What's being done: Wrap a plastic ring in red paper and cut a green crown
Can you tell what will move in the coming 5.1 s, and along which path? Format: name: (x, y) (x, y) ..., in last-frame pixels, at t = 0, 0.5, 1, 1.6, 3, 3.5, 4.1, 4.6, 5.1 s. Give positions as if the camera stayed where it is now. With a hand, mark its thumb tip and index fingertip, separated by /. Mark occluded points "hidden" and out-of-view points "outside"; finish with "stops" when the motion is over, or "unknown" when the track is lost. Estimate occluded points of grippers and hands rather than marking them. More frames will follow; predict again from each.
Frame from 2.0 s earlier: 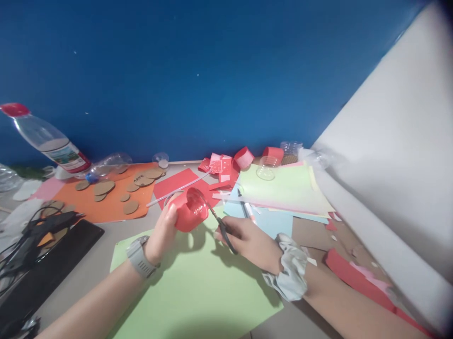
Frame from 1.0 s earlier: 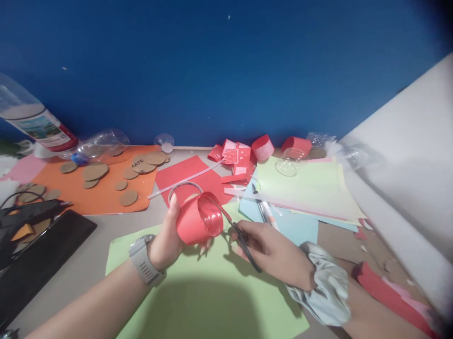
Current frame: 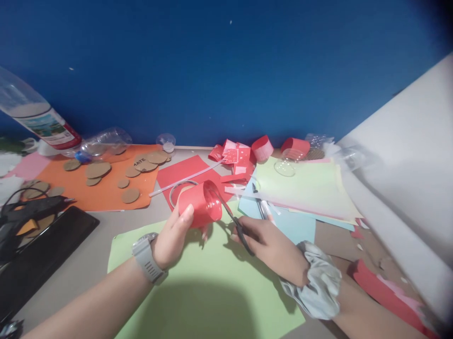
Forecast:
plastic ring wrapped in red paper: (200, 204) (197, 204) (194, 206) (194, 202) (195, 204) (204, 214) (173, 189) (193, 205) (200, 215)
left hand: (189, 202)/(210, 218) (178, 197)/(206, 215) (169, 189)/(203, 217) (160, 196)/(203, 214) (182, 196)/(203, 220) (187, 198)/(204, 224) (144, 178)/(177, 191) (172, 186)/(198, 209) (175, 191)/(207, 223)
right hand: (236, 233)/(246, 241) (239, 233)/(248, 241) (238, 234)/(244, 243) (236, 231)/(246, 242) (236, 232)/(248, 242) (236, 232)/(245, 242) (232, 236)/(240, 245) (232, 239)/(229, 241) (231, 240)/(231, 242)

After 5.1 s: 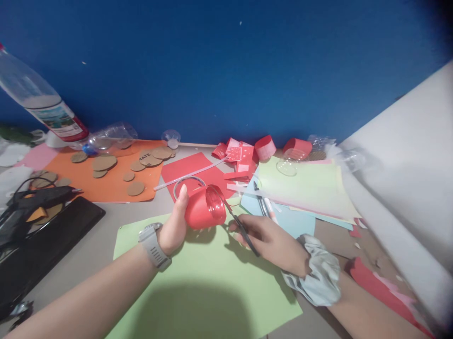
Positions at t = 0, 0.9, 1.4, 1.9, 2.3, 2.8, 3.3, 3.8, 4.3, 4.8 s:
plastic ring wrapped in red paper: (205, 207) (209, 202) (204, 199) (202, 197) (200, 196) (196, 191) (202, 198) stops
left hand: (182, 183)/(211, 216) (207, 200)/(208, 203) (195, 192)/(212, 207) (188, 185)/(211, 208) (185, 180)/(209, 196) (178, 175)/(201, 187) (186, 182)/(210, 210) (187, 181)/(212, 214) (182, 177)/(213, 206) (185, 185)/(214, 207)
right hand: (233, 233)/(232, 236) (237, 227)/(239, 235) (239, 227)/(249, 236) (239, 227)/(249, 236) (239, 227)/(250, 235) (236, 228)/(248, 237) (233, 228)/(248, 238) (239, 229)/(248, 238) (239, 227)/(251, 236) (238, 224)/(246, 235)

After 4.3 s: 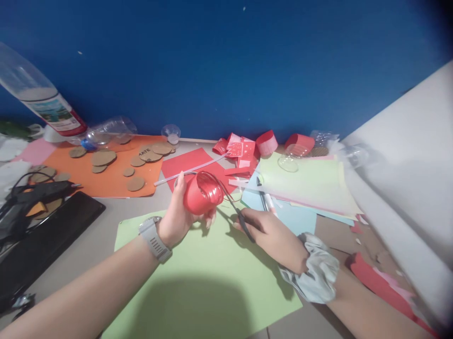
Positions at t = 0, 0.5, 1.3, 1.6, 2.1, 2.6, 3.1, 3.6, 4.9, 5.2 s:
plastic ring wrapped in red paper: (203, 193) (203, 192) (205, 195) (208, 200) (208, 196) (209, 192) (205, 189) (212, 196) (209, 196) (207, 195)
left hand: (182, 170)/(214, 200) (186, 178)/(215, 201) (194, 182)/(210, 186) (203, 194)/(207, 189) (200, 191)/(214, 197) (200, 188)/(216, 202) (195, 184)/(214, 185) (207, 194)/(216, 182) (198, 186)/(214, 181) (195, 184)/(208, 179)
right hand: (239, 221)/(251, 231) (239, 218)/(247, 230) (235, 221)/(237, 228) (234, 227)/(235, 230) (238, 225)/(238, 229) (239, 222)/(248, 230) (236, 226)/(235, 230) (234, 226)/(237, 232) (234, 226)/(238, 230) (236, 224)/(242, 231)

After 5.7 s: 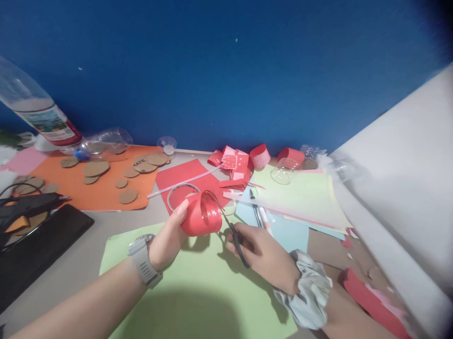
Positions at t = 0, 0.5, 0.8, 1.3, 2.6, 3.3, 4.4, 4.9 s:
plastic ring wrapped in red paper: (201, 214) (202, 211) (204, 209) (203, 209) (199, 204) (191, 201) (189, 204) (186, 203)
left hand: (187, 201)/(200, 194) (186, 195)/(204, 205) (190, 215)/(213, 213) (196, 208)/(209, 225) (188, 200)/(205, 216) (178, 199)/(196, 209) (173, 207)/(190, 198) (171, 204)/(189, 202)

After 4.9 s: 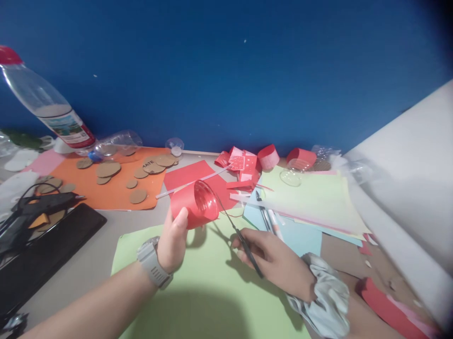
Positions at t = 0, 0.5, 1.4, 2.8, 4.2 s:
plastic ring wrapped in red paper: (195, 204) (200, 208) (211, 214) (211, 210) (212, 210)
right hand: (236, 250)/(237, 253) (237, 254)/(236, 255) (237, 244)/(238, 249) (239, 246)/(243, 251) (241, 239)/(249, 249)

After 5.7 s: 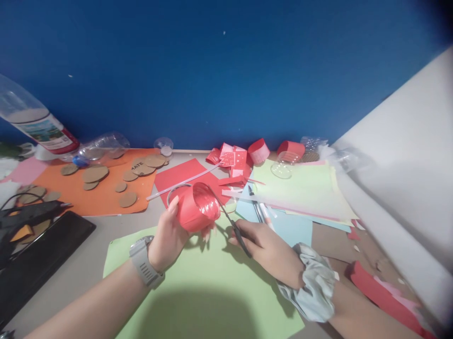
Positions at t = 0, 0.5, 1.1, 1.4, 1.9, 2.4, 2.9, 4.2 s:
left hand: (181, 196)/(198, 206) (180, 197)/(198, 203) (185, 197)/(201, 206) (187, 200)/(202, 201) (187, 195)/(204, 208) (182, 205)/(210, 218) (185, 201)/(204, 206) (189, 203)/(201, 212)
right hand: (234, 237)/(243, 244) (229, 241)/(234, 248) (229, 243)/(234, 248) (228, 240)/(235, 249) (230, 238)/(240, 247) stops

